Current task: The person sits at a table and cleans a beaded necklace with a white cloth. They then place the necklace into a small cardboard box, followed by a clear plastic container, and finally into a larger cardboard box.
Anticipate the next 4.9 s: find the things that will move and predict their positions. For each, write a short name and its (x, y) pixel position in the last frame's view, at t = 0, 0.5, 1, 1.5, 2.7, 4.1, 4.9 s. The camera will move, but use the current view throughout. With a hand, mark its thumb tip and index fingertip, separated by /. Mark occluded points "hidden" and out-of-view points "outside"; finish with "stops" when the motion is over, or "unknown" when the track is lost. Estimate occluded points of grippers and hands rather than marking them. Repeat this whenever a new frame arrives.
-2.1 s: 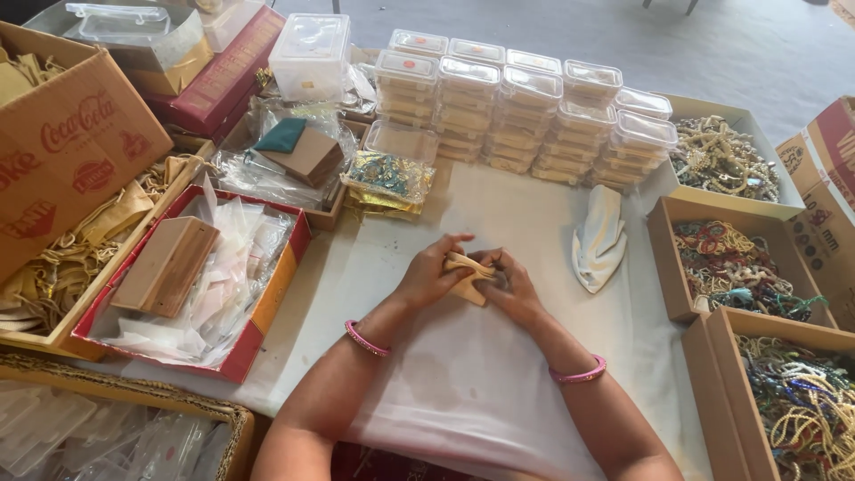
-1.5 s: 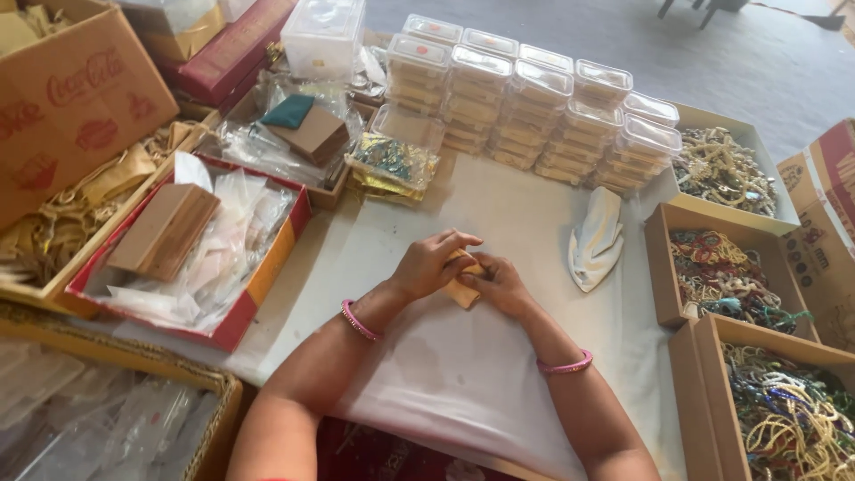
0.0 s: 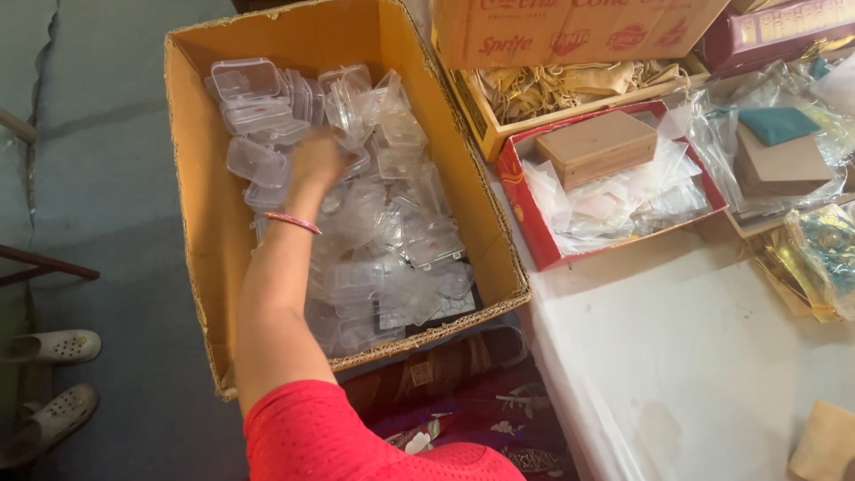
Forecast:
small tan pouch: (826, 444) (826, 444) (844, 440) outside (807, 426) (814, 415) (849, 429)
small clear plastic container: hidden (328, 183) (426, 153) outside (844, 417) (822, 411) (851, 429)
left hand: (356, 165)/(337, 145) (346, 211)/(355, 199) (412, 156)/(414, 109) (822, 352)/outside (801, 388)/(815, 376) (770, 417)/(772, 395) (817, 443)/outside

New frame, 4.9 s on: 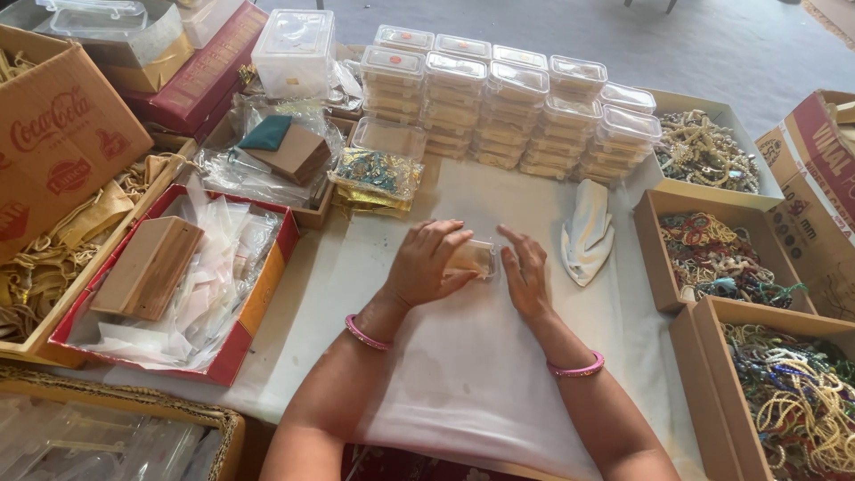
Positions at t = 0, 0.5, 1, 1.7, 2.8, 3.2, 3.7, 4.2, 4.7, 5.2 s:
small tan pouch: (468, 259) (460, 269) (467, 265) (472, 263) (581, 114) hidden hidden hidden hidden hidden
small clear plastic container: (469, 258) (461, 265) (469, 261) (473, 257) (584, 107) (571, 88) stops
left hand: (477, 275)/(466, 234) (453, 292)/(447, 263) (447, 273)/(450, 251) (464, 257)/(469, 230) (488, 241)/(479, 228) (489, 240)/(480, 225) (492, 246)/(485, 233) (483, 253)/(479, 243) stops
right hand: (507, 250)/(505, 228) (488, 255)/(480, 256) (475, 272)/(480, 250) (488, 260)/(491, 239) (590, 128)/(595, 112) (573, 105)/(579, 91) (649, 180)/(665, 159) (787, 341)/(794, 310) outside (791, 382)/(789, 374)

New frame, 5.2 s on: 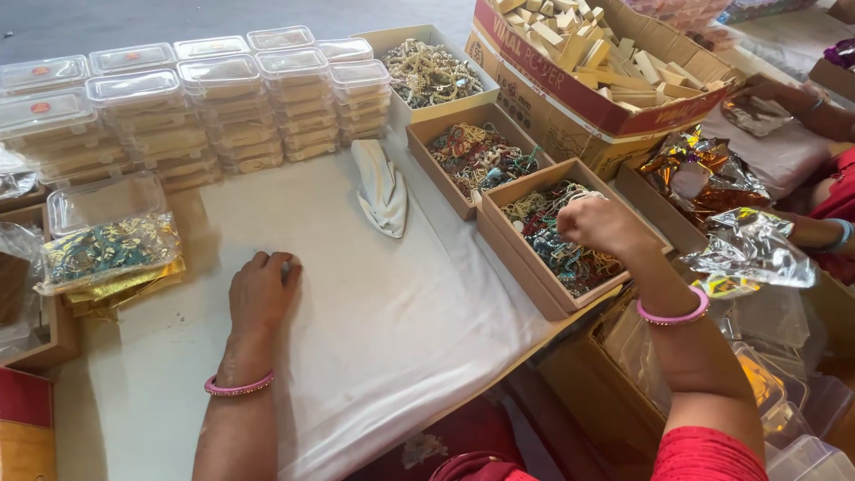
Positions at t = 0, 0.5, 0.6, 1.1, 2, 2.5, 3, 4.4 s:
white cloth: (379, 188) (379, 188) (379, 188) (379, 188) (379, 188) (379, 188) (379, 188) (308, 188)
cream beaded necklace: hidden hidden hidden hidden (600, 221) (573, 162) (324, 285) (317, 265)
left hand: (297, 268)/(288, 259) (298, 270)/(290, 260) (298, 269)/(290, 259) (297, 269)/(289, 259) (297, 269)/(289, 259) (300, 267)/(293, 258) (276, 260)/(267, 254) (275, 306)/(280, 295)
right hand: (566, 231)/(563, 226) (638, 224)/(626, 215) (648, 219)/(634, 211) (584, 252)/(590, 248) (616, 193)/(617, 190) (613, 103)/(614, 97) (367, 171)/(377, 147) (342, 220)/(332, 208)

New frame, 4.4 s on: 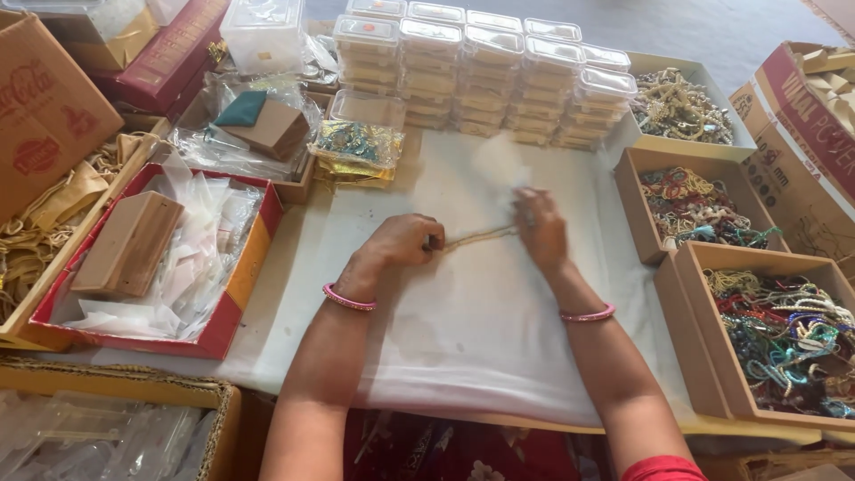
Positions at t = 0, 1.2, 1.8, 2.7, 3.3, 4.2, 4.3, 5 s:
white cloth: (505, 168) (525, 200) (532, 203) (500, 232) (486, 202) (603, 248) stops
cream beaded necklace: (476, 238) (479, 225) (484, 224) (472, 230) (464, 234) (485, 229) (483, 232) (489, 222)
left hand: (428, 253)/(436, 246) (428, 238)/(435, 232) (439, 228)/(433, 227) (438, 234)/(427, 225) (439, 235)/(424, 227) (430, 236)/(424, 231) (429, 239)/(424, 233) (430, 225)/(436, 222)
right hand: (517, 210)/(515, 195) (550, 219)/(538, 204) (539, 217)/(554, 221) (469, 243)/(464, 222) (498, 229)/(486, 207) (561, 215)/(557, 190) (541, 219)/(529, 202) (551, 214)/(548, 208)

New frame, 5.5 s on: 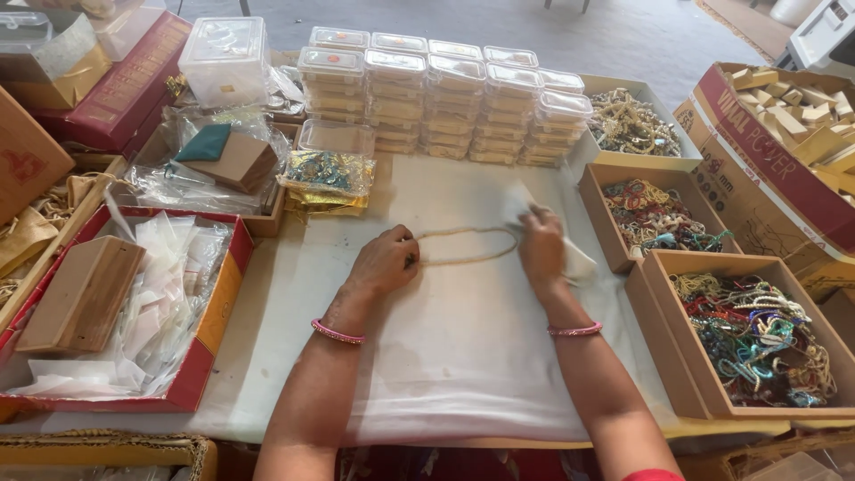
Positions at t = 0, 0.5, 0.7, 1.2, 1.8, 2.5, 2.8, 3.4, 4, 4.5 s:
white cloth: (545, 234) (514, 233) (530, 233) (486, 233) (461, 244) (460, 242) (504, 227) (460, 240) (556, 227) (556, 227)
cream beaded necklace: (465, 244) (450, 246) (463, 246) (439, 252) (506, 239) (508, 238) (454, 251) (514, 244) (452, 250) (443, 230)
left hand: (412, 263)/(413, 260) (410, 263)/(412, 262) (411, 263)/(413, 263) (416, 265)/(413, 264) (419, 268)/(417, 263) (423, 267)/(423, 259) (423, 263)/(420, 261) (421, 264)/(412, 248) (439, 243)/(431, 241) (440, 212)/(453, 221)
right hand: (524, 229)/(519, 217) (474, 244)/(479, 219) (513, 233)/(508, 212) (454, 253)/(460, 223) (430, 280)/(424, 242) (435, 273)/(431, 244) (474, 243)/(485, 217) (433, 276)/(436, 239) (476, 236)/(482, 210) (459, 246)/(468, 240)

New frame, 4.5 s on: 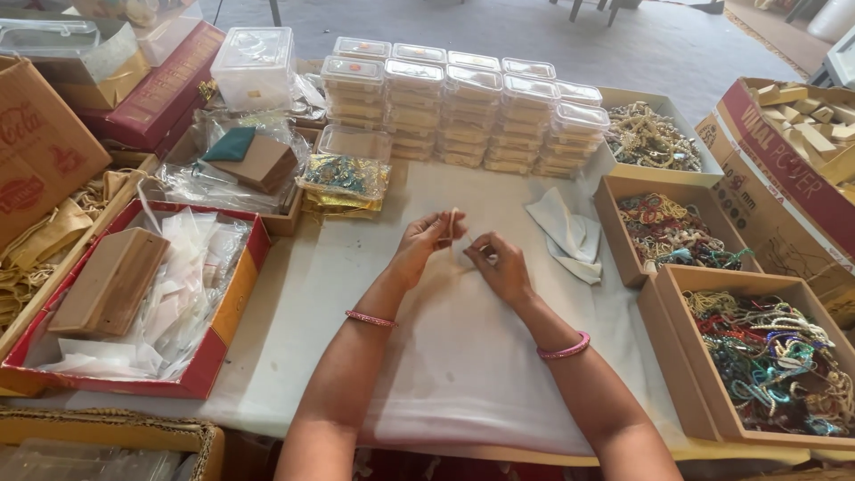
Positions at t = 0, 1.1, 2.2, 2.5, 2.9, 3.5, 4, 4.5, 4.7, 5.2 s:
left hand: (450, 215)/(463, 226) (457, 224)/(465, 227) (460, 235)/(464, 229) (456, 233)/(463, 231) (451, 225)/(460, 229) (450, 223)/(460, 226) (458, 231)/(457, 222) (461, 238)/(461, 239) (450, 224)/(452, 224) (452, 235)/(456, 235)
right hand: (469, 250)/(478, 245) (473, 248)/(482, 245) (473, 254)/(477, 248) (472, 246)/(486, 224) (468, 250)/(470, 242) (469, 247)/(469, 239) (462, 258)/(461, 252) (473, 242)/(479, 227) (461, 254)/(468, 236) (463, 255)/(463, 243)

